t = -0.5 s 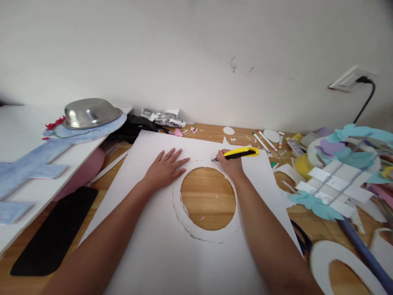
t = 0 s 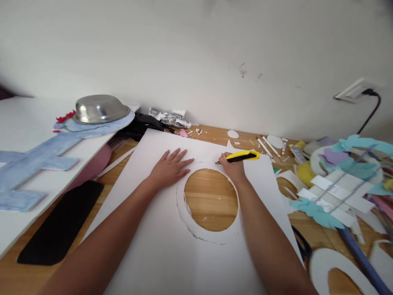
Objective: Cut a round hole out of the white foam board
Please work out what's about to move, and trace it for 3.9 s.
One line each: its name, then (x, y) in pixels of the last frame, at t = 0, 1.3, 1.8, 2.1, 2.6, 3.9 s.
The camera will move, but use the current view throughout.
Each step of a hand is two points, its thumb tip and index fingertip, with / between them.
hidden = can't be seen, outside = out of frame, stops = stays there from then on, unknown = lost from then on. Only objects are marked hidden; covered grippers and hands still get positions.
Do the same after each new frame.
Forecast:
yellow and black utility knife: (239, 157) (246, 162) (249, 163) (252, 161) (249, 159) (245, 158)
right hand: (221, 157)/(228, 164) (225, 158)/(227, 166) (228, 157)/(233, 166) (231, 157)/(236, 166) (229, 157)/(233, 165) (227, 155)/(229, 165)

